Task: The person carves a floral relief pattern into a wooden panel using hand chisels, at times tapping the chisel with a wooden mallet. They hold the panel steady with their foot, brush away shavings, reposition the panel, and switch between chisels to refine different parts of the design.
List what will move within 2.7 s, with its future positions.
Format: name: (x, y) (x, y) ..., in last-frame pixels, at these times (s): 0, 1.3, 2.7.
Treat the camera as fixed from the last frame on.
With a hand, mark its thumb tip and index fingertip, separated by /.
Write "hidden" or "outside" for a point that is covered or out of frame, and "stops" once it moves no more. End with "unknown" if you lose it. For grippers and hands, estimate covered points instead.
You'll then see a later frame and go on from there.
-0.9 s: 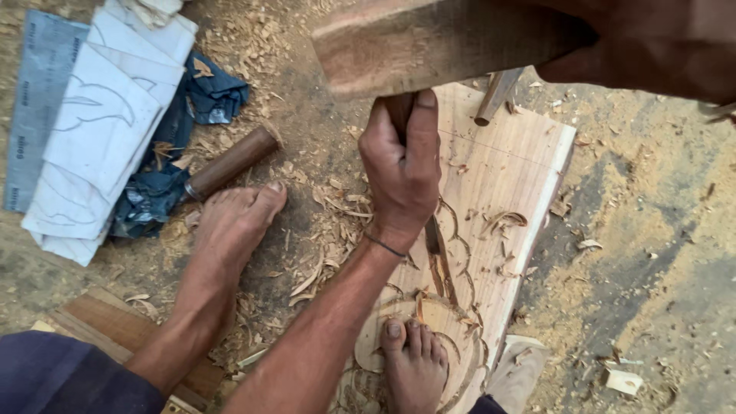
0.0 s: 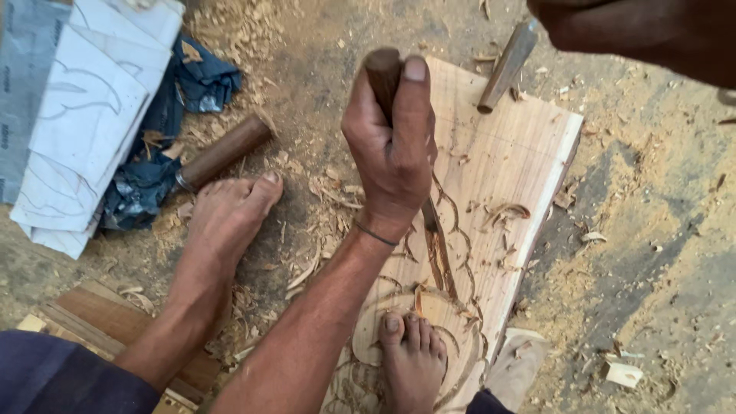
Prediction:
wooden mallet: hidden (435, 33) (457, 48)
wood-handled chisel: (414, 167) (423, 185) (427, 201)
left hand: (416, 73)/(423, 91) (418, 90)/(424, 118) (425, 115)/(429, 142)

